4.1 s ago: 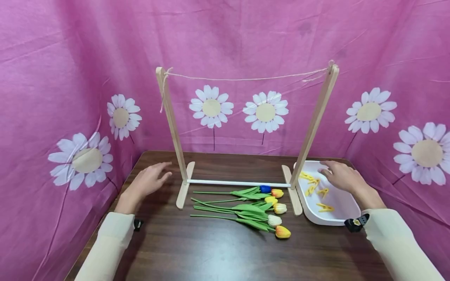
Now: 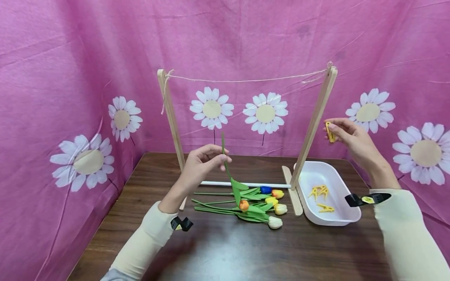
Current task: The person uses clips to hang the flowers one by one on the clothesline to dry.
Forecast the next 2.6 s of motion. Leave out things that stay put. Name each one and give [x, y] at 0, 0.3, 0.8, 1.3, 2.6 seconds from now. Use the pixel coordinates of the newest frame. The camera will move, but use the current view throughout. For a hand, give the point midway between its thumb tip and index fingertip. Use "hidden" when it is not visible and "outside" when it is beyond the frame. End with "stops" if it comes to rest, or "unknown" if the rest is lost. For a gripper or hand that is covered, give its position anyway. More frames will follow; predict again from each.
orange-yellow tulip: [232, 180] [229, 174] [222, 161] [206, 142] [192, 118]
yellow clothespin: [330, 132] [333, 127] [313, 122] [273, 114] [194, 74]
left hand: [232, 157] [229, 149] [223, 135] [209, 109] [194, 85]
right hand: [334, 125] [339, 118] [324, 115] [283, 107] [201, 62]

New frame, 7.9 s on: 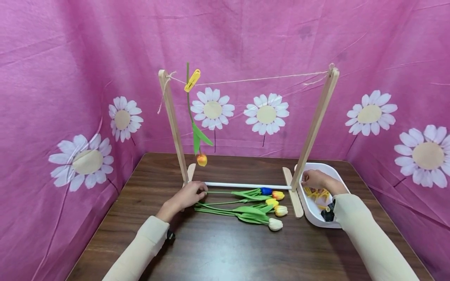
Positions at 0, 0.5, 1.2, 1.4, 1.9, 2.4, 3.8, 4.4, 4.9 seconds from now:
blue tulip: [238, 194] [238, 188] [231, 180] [229, 178] [226, 173] [226, 167] [219, 132] [216, 122] [213, 119]
yellow clothespin: [308, 188] [307, 178] [310, 170] [311, 170] [310, 161] [316, 145] [277, 128] [240, 119] [220, 84]
left hand: [210, 194] [211, 187] [210, 170] [217, 171] [225, 170] [228, 163] [224, 121] [222, 107] [219, 103]
right hand: [309, 187] [311, 183] [314, 171] [313, 169] [314, 159] [322, 140] [283, 129] [247, 114] [227, 73]

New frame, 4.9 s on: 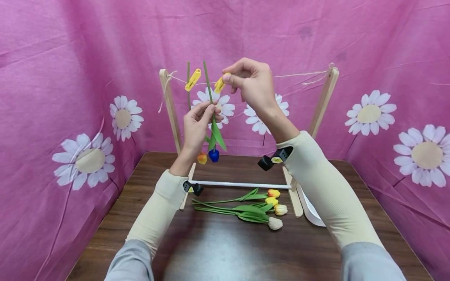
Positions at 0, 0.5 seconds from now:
yellow clothespin: [221, 84] [212, 79]
right hand: [227, 73] [217, 66]

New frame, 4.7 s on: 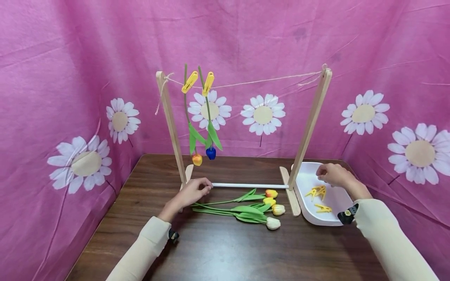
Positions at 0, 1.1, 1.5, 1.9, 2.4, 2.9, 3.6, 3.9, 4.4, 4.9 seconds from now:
red-orange tulip: [238, 199] [238, 199] [237, 197] [237, 196] [239, 192] [240, 187] [240, 181] [240, 172] [240, 159] [240, 143]
yellow clothespin: [319, 190] [318, 189] [318, 186] [318, 177] [317, 168] [315, 164] [317, 143] [323, 133] [335, 117] [295, 114]
left hand: [215, 190] [217, 205] [216, 201] [218, 199] [217, 193] [217, 184] [229, 169] [235, 162] [243, 151] [247, 129]
right hand: [325, 179] [328, 192] [328, 189] [327, 183] [324, 171] [318, 165] [325, 141] [333, 130] [347, 113] [305, 110]

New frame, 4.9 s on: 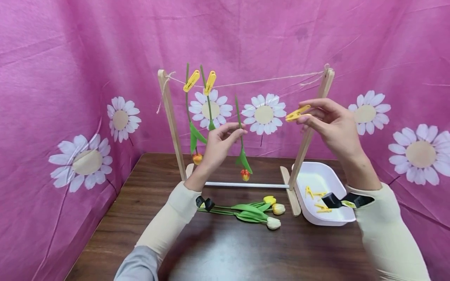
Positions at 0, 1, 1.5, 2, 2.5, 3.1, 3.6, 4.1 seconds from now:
red-orange tulip: [242, 143] [232, 117] stops
yellow clothespin: [297, 113] [237, 80] [231, 85] stops
left hand: [249, 129] [239, 96] [239, 95] [238, 94] [236, 97] [224, 119] [210, 147] [210, 169]
right hand: [308, 110] [245, 68] [237, 72] [236, 71] [252, 64] [289, 89] [315, 118] [326, 143]

